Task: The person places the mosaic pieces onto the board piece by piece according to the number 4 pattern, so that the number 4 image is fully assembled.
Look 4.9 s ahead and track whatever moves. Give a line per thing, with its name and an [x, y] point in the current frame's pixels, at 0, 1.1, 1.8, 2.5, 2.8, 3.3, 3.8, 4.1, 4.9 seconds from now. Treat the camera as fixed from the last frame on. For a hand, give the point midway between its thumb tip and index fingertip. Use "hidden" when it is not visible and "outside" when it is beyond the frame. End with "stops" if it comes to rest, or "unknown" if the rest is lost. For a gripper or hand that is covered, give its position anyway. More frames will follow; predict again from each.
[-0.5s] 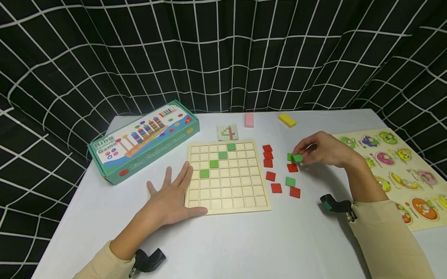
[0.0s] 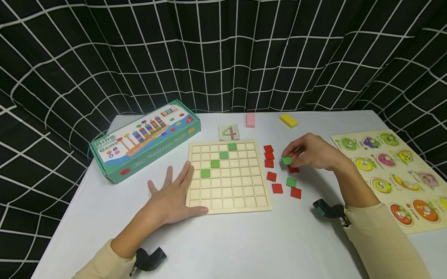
green square tile: [287, 160] [258, 163] [238, 167] [222, 175] [215, 177] [208, 181] stops
right hand: [291, 161] [263, 165] [243, 170] [227, 177] [221, 180] [214, 184] [211, 184] stops

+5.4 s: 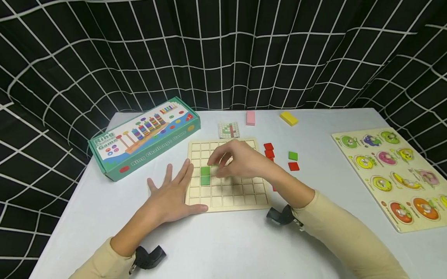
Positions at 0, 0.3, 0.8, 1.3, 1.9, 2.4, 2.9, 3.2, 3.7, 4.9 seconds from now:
green square tile: [293, 156] [293, 156] [293, 156] [293, 156] [293, 156] [293, 154] [293, 154] [292, 153] [291, 152] [281, 151]
right hand: [218, 171] [234, 161] [264, 149] [280, 146] [292, 150] [295, 154] [295, 154] [295, 155] [295, 153] [285, 152]

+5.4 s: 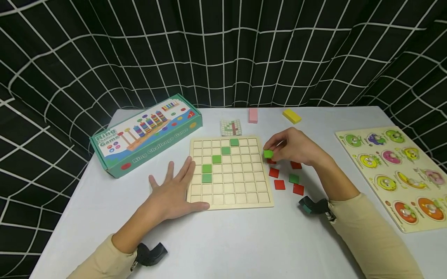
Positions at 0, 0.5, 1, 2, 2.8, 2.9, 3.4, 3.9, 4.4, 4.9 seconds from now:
green square tile: [268, 154] [251, 160] [236, 164] [218, 177] stops
right hand: [273, 155] [256, 162] [242, 166] [225, 178] [224, 179] [223, 180] [231, 170] [255, 163] [283, 171] [297, 178]

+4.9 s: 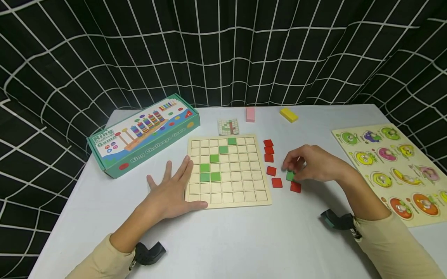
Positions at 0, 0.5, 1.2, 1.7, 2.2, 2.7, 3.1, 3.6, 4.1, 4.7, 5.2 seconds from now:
green square tile: [291, 176] [290, 176] [286, 172] [284, 171] [273, 169] [257, 169] [244, 168] [232, 170] [227, 174] stops
right hand: [294, 176] [296, 177] [290, 175] [288, 174] [277, 171] [264, 171] [252, 170] [238, 172] [233, 175] stops

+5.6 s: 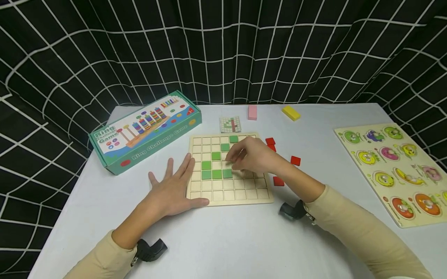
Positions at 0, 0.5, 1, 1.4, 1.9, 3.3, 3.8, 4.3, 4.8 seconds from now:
red square tile: [270, 141] [270, 141] [270, 141] [270, 141] [270, 141] [262, 141] [252, 143] [242, 146] [235, 147]
right hand: [236, 166] [251, 149] [268, 139] [275, 141] [274, 141] [265, 140] [258, 144] [248, 148] [242, 147]

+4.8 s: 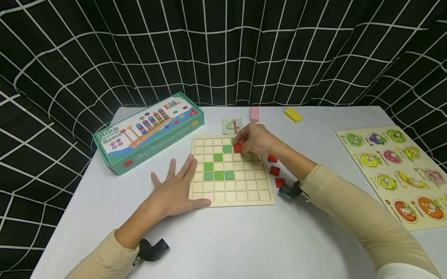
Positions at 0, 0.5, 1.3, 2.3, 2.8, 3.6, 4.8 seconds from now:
red square tile: [273, 151] [273, 151] [273, 151] [273, 151] [273, 151] [271, 148] [263, 147]
right hand: [244, 149] [242, 149] [242, 148] [269, 146] [276, 148] [276, 148] [266, 147]

